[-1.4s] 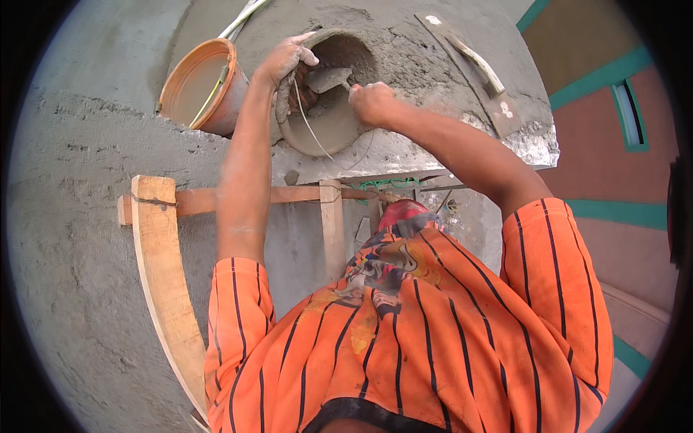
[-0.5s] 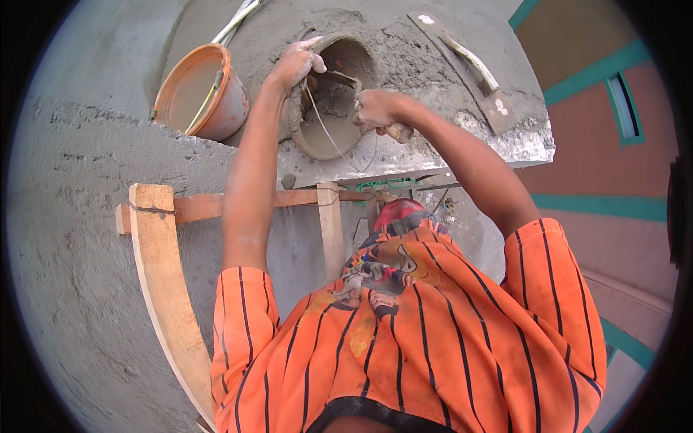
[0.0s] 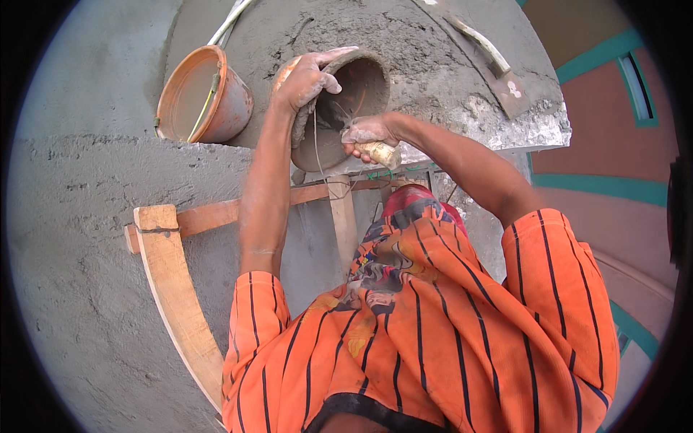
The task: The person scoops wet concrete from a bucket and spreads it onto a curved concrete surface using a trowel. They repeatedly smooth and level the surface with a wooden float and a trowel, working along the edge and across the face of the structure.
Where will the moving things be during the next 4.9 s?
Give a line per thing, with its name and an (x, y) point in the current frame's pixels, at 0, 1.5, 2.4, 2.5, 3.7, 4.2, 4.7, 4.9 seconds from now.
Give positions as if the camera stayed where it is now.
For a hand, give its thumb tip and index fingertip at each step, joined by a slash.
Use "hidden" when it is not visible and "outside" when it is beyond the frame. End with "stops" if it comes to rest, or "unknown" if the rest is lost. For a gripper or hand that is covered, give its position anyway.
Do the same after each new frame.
concrete-coated bucket with wire handle: (340, 111) (427, 143) (490, 281) (466, 300) hidden hidden hidden hidden
pointed metal trowel with pale handle: (346, 122) (500, 154) (517, 313) (498, 322) (325, 78) (342, 62) (308, 94) (309, 63)
left hand: (333, 90)/(355, 52) (368, 117)/(366, 76) (324, 195)/(327, 180) (320, 203)/(323, 187) (347, 197)/(320, 198) (290, 191)/(298, 186) (273, 182)/(276, 180) (272, 177)/(279, 171)
right hand: (345, 148)/(348, 151) (480, 177)/(471, 170) (495, 301)/(498, 310) (479, 314)/(479, 325) (327, 91)/(328, 99) (363, 76)/(374, 65) (332, 96)/(341, 84) (325, 65)/(337, 58)

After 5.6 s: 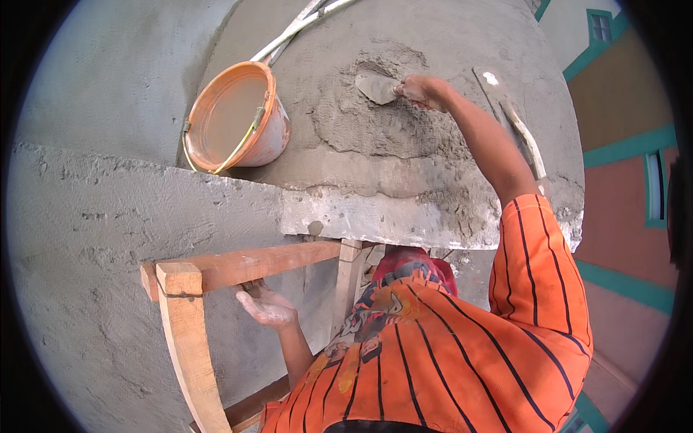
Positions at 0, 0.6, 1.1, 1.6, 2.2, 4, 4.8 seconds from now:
pointed metal trowel with pale handle: (383, 90) (425, 63) (351, 81) (359, 89) (339, 121) (488, 171) (403, 171)
left hand: (240, 286)/(233, 266) (235, 267)/(210, 255) (243, 266)/(216, 253) (249, 258)/(219, 247) (250, 253)/(219, 244) (245, 251)/(216, 243) (245, 246)/(210, 240)
right hand: (397, 88)/(409, 93) (436, 65)/(445, 77) (358, 84)/(366, 94) (371, 100)/(383, 102) (340, 140)/(349, 144) (493, 185)/(491, 190) (413, 191)/(422, 187)

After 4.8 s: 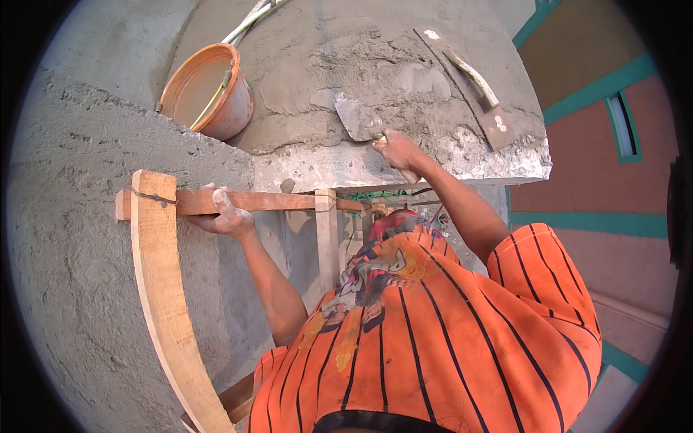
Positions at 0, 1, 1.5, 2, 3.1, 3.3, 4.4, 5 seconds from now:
pointed metal trowel with pale handle: (365, 126) (369, 108) (435, 79) (409, 71) (448, 52) (491, 41) (496, 69) (490, 68)
left hand: (216, 192)/(183, 197) (217, 197)/(185, 199) (214, 198)/(186, 199) (216, 204)/(189, 204) (213, 205)/(187, 204) (210, 204)/(184, 204) (212, 203)/(184, 202) (206, 215)/(182, 214)
right hand: (378, 142)/(386, 140) (392, 140)/(397, 130) (436, 88)/(444, 104) (411, 84)/(412, 93) (450, 75)/(460, 76) (477, 82)/(491, 79) (484, 103)/(496, 98) (482, 100)/(493, 96)

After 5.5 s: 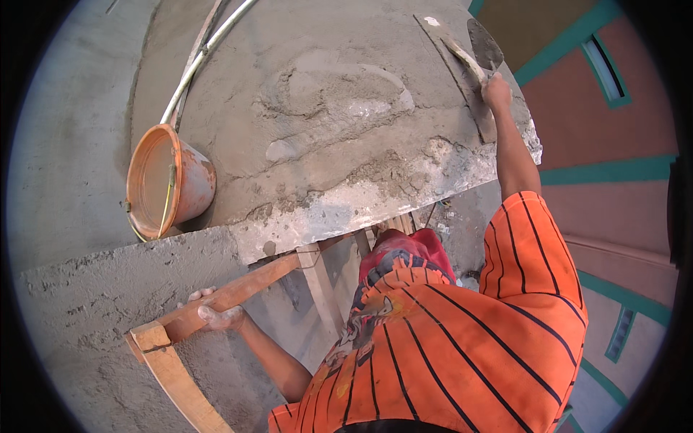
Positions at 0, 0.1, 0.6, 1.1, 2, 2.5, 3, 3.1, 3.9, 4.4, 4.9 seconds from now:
pointed metal trowel with pale handle: (488, 52) (477, 49) (432, 96) (455, 148) (501, 137) stops
long wooden float: (462, 70) (464, 73) (464, 73) (464, 73) (457, 70) (435, 75) (409, 79) (405, 81) (340, 69) (313, 88) (322, 128)
left hand: (200, 306)/(179, 303) (201, 306)/(181, 304) (202, 304)/(180, 301) (201, 292)/(182, 292) (186, 338)/(167, 323) (183, 331)/(167, 319) (183, 332)/(165, 319) (186, 335)/(167, 323) (188, 329)/(167, 317) (193, 326)/(167, 318) (191, 319)/(167, 313)
right hand: (478, 79)/(489, 78) (471, 81)/(483, 81) (440, 107)/(452, 123) (471, 154)/(475, 147) (460, 70)/(464, 57) (434, 73)/(440, 59) (404, 70)/(412, 55) (401, 76)/(408, 60) (333, 68)/(337, 49) (304, 84)/(303, 63) (324, 130)/(312, 108)

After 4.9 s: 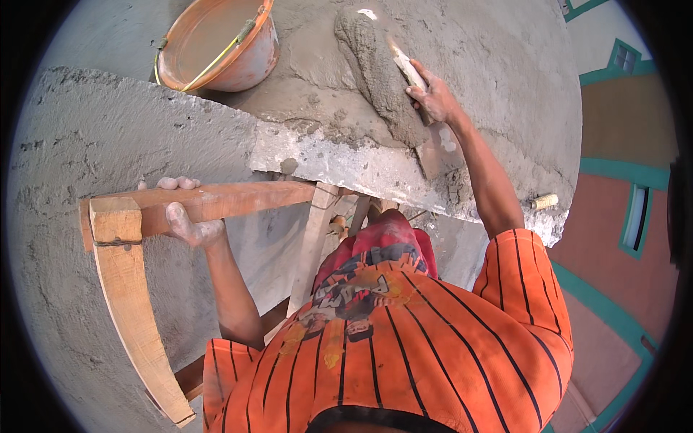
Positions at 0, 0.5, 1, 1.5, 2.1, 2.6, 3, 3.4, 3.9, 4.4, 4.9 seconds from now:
long wooden float: (412, 87) (396, 108) (392, 113) (513, 133) (457, 50) (426, 21) (483, 45) (417, 23) (445, 28) (442, 61) (464, 43)
left hand: (172, 206)/(143, 185) (176, 200)/(145, 183) (176, 201)/(144, 184) (171, 211)/(145, 192) (174, 224)/(143, 201) (174, 233)/(144, 207) (174, 222)/(146, 201) (178, 249)/(142, 222) (182, 259)/(143, 225) (180, 238)/(144, 212) (186, 256)/(141, 219)
right hand: (411, 89)/(412, 64) (407, 130)/(396, 94) (413, 146)/(398, 112) (518, 133)/(530, 121) (458, 39)/(463, 27) (423, 8)/(428, 1) (486, 43)/(486, 31) (426, 17)/(425, 7) (448, 18)/(450, 9) (456, 61)/(458, 48) (460, 26)/(467, 24)

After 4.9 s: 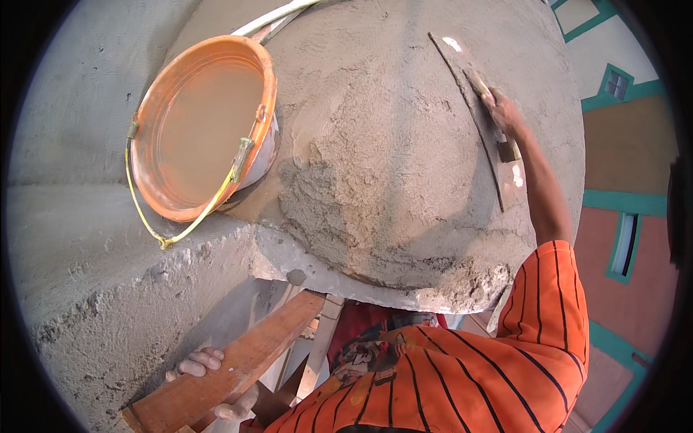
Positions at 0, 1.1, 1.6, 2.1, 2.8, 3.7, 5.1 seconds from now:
long wooden float: (488, 117) (367, 95) (385, 81) (436, 96) (369, 80) (394, 98) (400, 226)
left hand: (223, 405)/(162, 368) (226, 411)/(163, 360) (228, 406)/(165, 366) (215, 391)/(161, 352) (223, 414)/(162, 359) (221, 405)/(162, 357) (213, 372)/(159, 336)
right hand: (487, 98)/(493, 92) (359, 81)/(360, 65) (369, 69)/(370, 52) (431, 88)/(429, 66) (358, 75)/(358, 53) (385, 84)/(388, 66) (417, 245)/(395, 217)

